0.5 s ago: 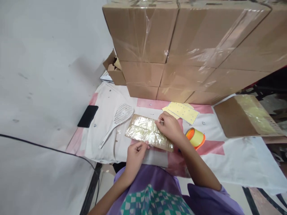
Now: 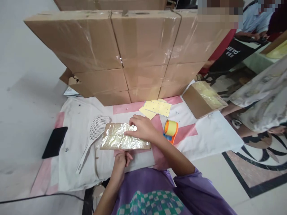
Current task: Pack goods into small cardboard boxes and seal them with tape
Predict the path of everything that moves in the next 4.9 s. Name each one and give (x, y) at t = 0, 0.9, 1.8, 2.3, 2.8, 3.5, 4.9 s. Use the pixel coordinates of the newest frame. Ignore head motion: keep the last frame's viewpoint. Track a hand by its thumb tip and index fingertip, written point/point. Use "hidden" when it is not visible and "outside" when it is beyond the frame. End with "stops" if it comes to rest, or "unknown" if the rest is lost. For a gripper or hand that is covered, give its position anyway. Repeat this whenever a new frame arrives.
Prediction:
small cardboard box with yellowish taped top: (125, 137) (128, 137) (140, 132) (139, 129) (136, 130) (136, 130) (127, 129)
left hand: (122, 148)/(132, 159) (122, 151)/(131, 162) (116, 146)/(112, 135) (113, 149)/(110, 138) (63, 151)/(66, 149) (104, 176)/(103, 177) (108, 146)/(102, 143)
right hand: (124, 134)/(131, 127) (126, 129)/(128, 132) (127, 128)/(132, 129) (125, 123)/(134, 120) (124, 133)/(129, 131) (103, 181)/(104, 179) (153, 137)/(148, 136)

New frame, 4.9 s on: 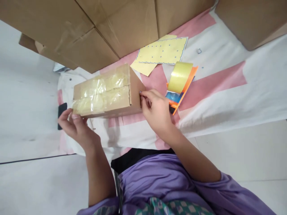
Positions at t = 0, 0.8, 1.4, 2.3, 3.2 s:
small cardboard box with yellowish taped top: (108, 93) (106, 94) (109, 93) (69, 86) outside
right hand: (145, 98)/(137, 97) (147, 97)/(137, 93) (144, 103)/(142, 104) (127, 134)/(145, 72) outside

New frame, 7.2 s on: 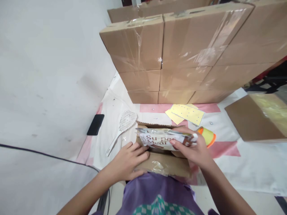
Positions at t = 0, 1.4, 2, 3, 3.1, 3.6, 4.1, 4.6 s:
small cardboard box with one corrugated flap: (161, 152) (162, 152) (162, 152) (163, 139) (162, 138) (164, 138) (161, 140) (161, 140)
white printed packet: (161, 140) (158, 144) (162, 147) hidden hidden hidden hidden hidden
orange and blue tape dispenser: (205, 138) (205, 138) (205, 138) (205, 138) (205, 140) (228, 154) (219, 178) (213, 156)
left hand: (147, 171)/(147, 158) (143, 172)/(142, 148) (143, 178)/(149, 147) (155, 150)/(160, 139) (155, 147)/(160, 137) (169, 157)/(173, 140) (191, 175)/(189, 136) (190, 164)/(190, 170)
right hand: (170, 140)/(170, 133) (173, 149)/(169, 150) (181, 156)/(165, 152) (212, 140)/(219, 139) (204, 140)/(205, 138) (209, 148)/(206, 147) (212, 169)/(189, 148) (213, 151)/(189, 149)

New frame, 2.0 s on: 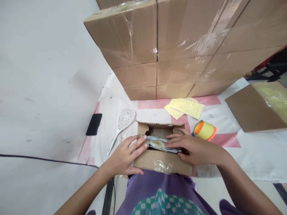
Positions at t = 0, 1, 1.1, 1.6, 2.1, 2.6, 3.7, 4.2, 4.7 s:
small cardboard box with one corrugated flap: (162, 149) (163, 136) (162, 135) (164, 136) (161, 138) stops
orange and blue tape dispenser: (204, 131) (204, 131) (206, 135) (230, 150) (218, 176) (210, 151) (256, 190) (219, 152) (208, 140)
left hand: (144, 176)/(148, 145) (155, 147)/(160, 136) (155, 144)/(160, 134) (169, 154)/(173, 137) (193, 172)/(189, 133) (191, 161)/(191, 166) unknown
right hand: (182, 152)/(165, 149) (213, 133)/(220, 133) (204, 134)/(206, 132) (211, 142)/(207, 141) (214, 167)/(189, 145) (215, 148)/(190, 146) outside/(252, 199) unknown

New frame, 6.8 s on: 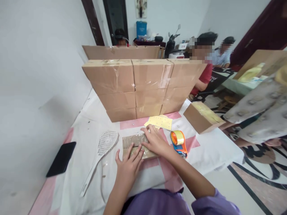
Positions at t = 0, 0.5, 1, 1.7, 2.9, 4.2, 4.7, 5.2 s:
small cardboard box with one corrugated flap: (140, 146) (143, 145) (139, 155) (231, 152) (199, 113) stops
small cardboard box with torn corrugated flaps: hidden hidden hidden hidden hidden (103, 93) (92, 95) (105, 139)
left hand: (140, 157)/(146, 149) (143, 158)/(150, 155) (124, 154)/(122, 148) (202, 145)/(200, 149) (108, 163)/(110, 165) unknown
right hand: (143, 141)/(142, 131) (162, 146)/(161, 132) (164, 185)/(165, 141) (245, 171)/(275, 167) (197, 120)/(221, 119) (93, 99)/(97, 94) (80, 102)/(86, 98) (83, 169)/(83, 155)

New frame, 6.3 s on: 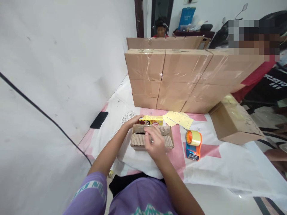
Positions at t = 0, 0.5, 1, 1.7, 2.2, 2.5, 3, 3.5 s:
small cardboard box with torn corrugated flaps: (152, 139) (154, 133) (154, 135) (150, 141) (149, 134) (150, 136) (154, 127) (154, 128)
yellow product carton: (151, 121) (155, 111) (169, 122) (149, 144) hidden hidden hidden hidden
orange and blue tape dispenser: (193, 144) (193, 144) (193, 144) (193, 144) (193, 144) (193, 144) (190, 144) (188, 150)
left hand: (146, 115)/(147, 118) (138, 103)/(144, 103) (142, 145)/(148, 142) (140, 155)/(144, 155) (141, 139)/(143, 128) (149, 152)/(150, 136) (148, 137)/(155, 132) (172, 155)/(170, 147)
right hand: (147, 134)/(142, 131) (161, 114)/(163, 100) (180, 130)/(185, 118) (157, 144)/(154, 138) (164, 137)/(163, 127) (181, 131)/(186, 124) (191, 140)/(190, 140) (193, 154)/(189, 152)

